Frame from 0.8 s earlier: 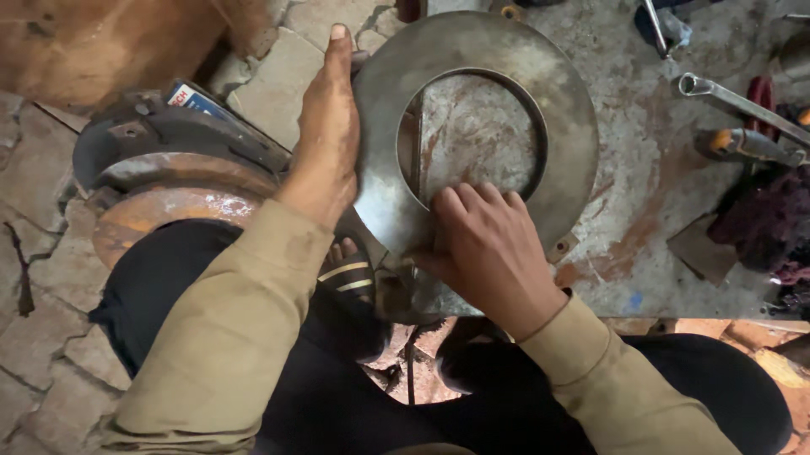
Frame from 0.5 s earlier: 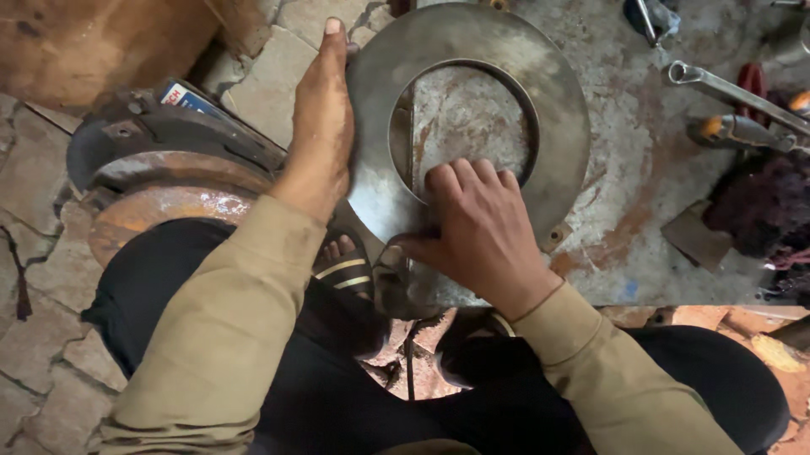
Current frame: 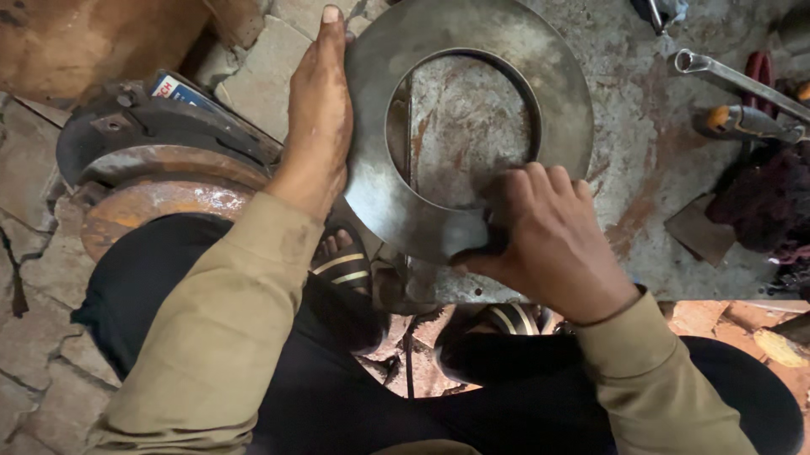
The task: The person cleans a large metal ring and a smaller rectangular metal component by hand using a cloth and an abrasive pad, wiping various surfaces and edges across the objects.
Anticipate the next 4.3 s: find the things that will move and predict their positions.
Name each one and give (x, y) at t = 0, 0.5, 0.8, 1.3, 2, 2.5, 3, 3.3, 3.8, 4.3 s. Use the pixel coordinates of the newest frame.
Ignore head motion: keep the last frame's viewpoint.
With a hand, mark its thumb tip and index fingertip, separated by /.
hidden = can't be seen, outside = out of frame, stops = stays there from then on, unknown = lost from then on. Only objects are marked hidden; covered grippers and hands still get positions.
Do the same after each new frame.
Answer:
rectangular piece of sandpaper: hidden (539, 188) (570, 188) (556, 170) (554, 133) (554, 142) (538, 159) (528, 156) (527, 154) (513, 158)
left hand: (328, 24)/(342, 27) (324, 21)/(359, 47) (334, 27)/(361, 42) (337, 21)/(361, 49) (346, 10)/(360, 31) (340, 21)/(355, 44) (512, 124)/(498, 110) (509, 153)/(491, 170) (505, 149)/(489, 165) (495, 147)/(479, 162)
right hand: (465, 265)/(508, 193) (526, 202)/(550, 176) (575, 196)/(579, 161) (544, 176)/(561, 159) (559, 124)/(589, 116) (577, 123)/(582, 121) (556, 142)/(560, 130) (572, 132)/(561, 135) (585, 130)/(572, 124) (633, 108)/(623, 110)

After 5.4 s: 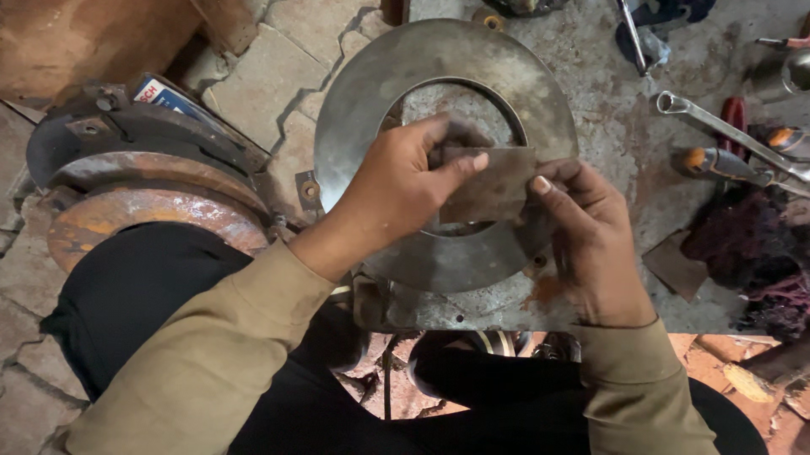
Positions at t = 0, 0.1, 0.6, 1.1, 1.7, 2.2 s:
rectangular piece of sandpaper: (489, 185) (488, 184) (440, 125) (484, 182) (488, 190) (486, 195)
left hand: (482, 161)/(485, 144) (482, 159)/(484, 145) (430, 98)/(431, 90) (478, 152)/(477, 144) (483, 160)/(479, 153) (484, 164)/(482, 156)
right hand: (540, 183)/(536, 178) (535, 184)/(536, 181) (528, 222)/(535, 212) (543, 195)/(543, 181) (553, 203)/(539, 189) (545, 206)/(534, 195)

